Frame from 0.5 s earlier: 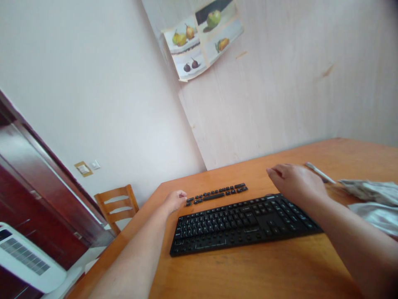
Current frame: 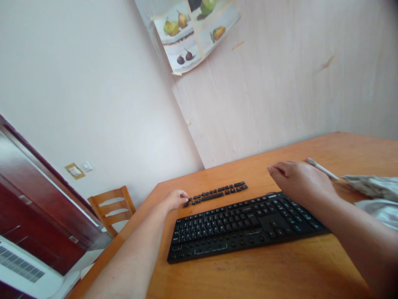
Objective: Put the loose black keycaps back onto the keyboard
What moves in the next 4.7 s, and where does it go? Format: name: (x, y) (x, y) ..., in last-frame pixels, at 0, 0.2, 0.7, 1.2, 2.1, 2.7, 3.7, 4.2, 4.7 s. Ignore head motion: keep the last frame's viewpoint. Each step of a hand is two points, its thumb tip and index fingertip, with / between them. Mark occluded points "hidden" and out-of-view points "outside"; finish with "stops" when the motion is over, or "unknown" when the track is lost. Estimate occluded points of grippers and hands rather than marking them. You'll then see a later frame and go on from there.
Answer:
wide black keycap: (189, 199) (189, 200) (189, 199) (185, 195) (176, 241) (178, 242) stops
left hand: (189, 201)/(188, 200) (190, 202)/(189, 201) (190, 202)/(189, 202) (186, 198)/(184, 200) (175, 247)/(176, 244) (177, 249)/(179, 247) (175, 251)/(179, 253) (172, 256)/(180, 254) (171, 254)/(179, 251)
right hand: (272, 168)/(278, 179) (271, 169)/(278, 180) (270, 171)/(277, 181) (270, 171)/(276, 181) (262, 176)/(268, 181) stops

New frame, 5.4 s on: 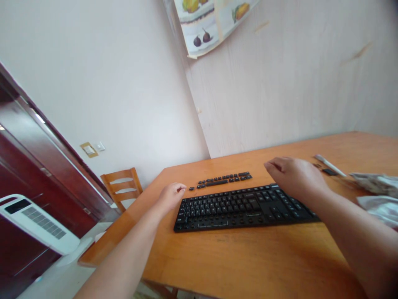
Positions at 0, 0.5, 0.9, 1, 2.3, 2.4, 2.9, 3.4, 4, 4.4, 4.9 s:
small black keycap: (200, 182) (200, 182) (201, 181) (200, 181) (189, 216) (190, 217) (190, 218) (189, 219) stops
left hand: (184, 190)/(188, 190) (197, 182)/(198, 181) (199, 182)/(201, 183) (199, 182)/(201, 183) (189, 219)/(193, 217) (190, 220)/(193, 217) (190, 222)/(193, 221) (196, 234)/(195, 217) (191, 226)/(193, 211) (196, 182)/(198, 181) (202, 181)/(203, 179)

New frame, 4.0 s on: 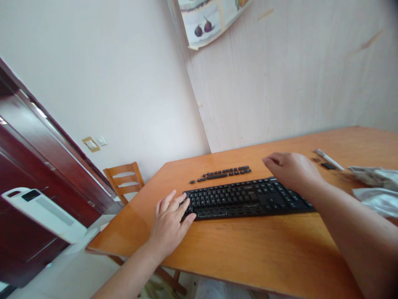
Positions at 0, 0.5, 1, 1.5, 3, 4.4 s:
small black keycap: (204, 175) (204, 175) (204, 175) (204, 173) (195, 207) (191, 211)
left hand: (191, 216)/(193, 202) (196, 176)/(198, 175) (202, 175)/(203, 173) (202, 173)/(203, 175) (193, 210)/(196, 208) (188, 186)/(191, 183)

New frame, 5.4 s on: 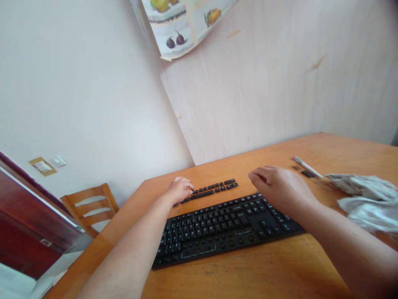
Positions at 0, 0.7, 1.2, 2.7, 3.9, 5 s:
small black keycap: (193, 191) (192, 190) (189, 189) (184, 242) (180, 245) (180, 245)
left hand: (191, 192)/(193, 190) (191, 191)/(194, 192) (189, 191)/(191, 191) (185, 257)/(192, 241) (173, 219)/(175, 211) (195, 192)/(196, 191)

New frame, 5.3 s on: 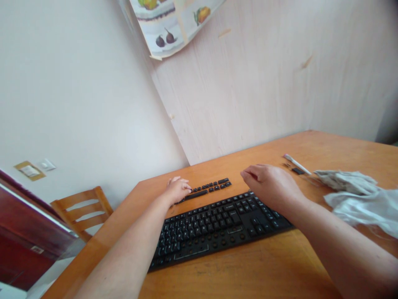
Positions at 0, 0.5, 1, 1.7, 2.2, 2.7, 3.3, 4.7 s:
small black keycap: (190, 189) (185, 189) (179, 230) (183, 239) hidden hidden (182, 243) hidden
small black keycap: (195, 189) (195, 189) (195, 189) (195, 189) (195, 189) (195, 189) (195, 189) (188, 232)
left hand: (189, 191)/(191, 191) (184, 190)/(186, 190) (176, 235)/(181, 232) (180, 250)/(188, 246) (192, 261)/(193, 242) (178, 232)/(178, 220) (192, 191)/(193, 189) (185, 237)/(187, 235)

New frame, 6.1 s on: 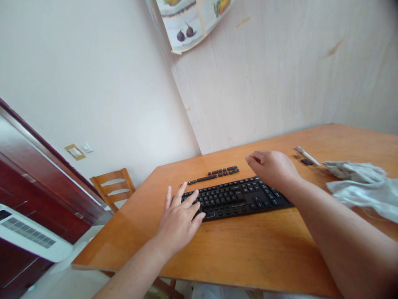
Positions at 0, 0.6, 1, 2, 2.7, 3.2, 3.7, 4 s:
small black keycap: (210, 174) (210, 174) (209, 172) (203, 184) (205, 208) (206, 210) hidden hidden
left hand: (202, 214)/(203, 206) (204, 174)/(204, 173) (208, 174)/(208, 172) (201, 186)/(203, 185) (202, 210)/(206, 210) (204, 214)/(210, 209) (214, 219)/(213, 210) (196, 196)/(197, 190)

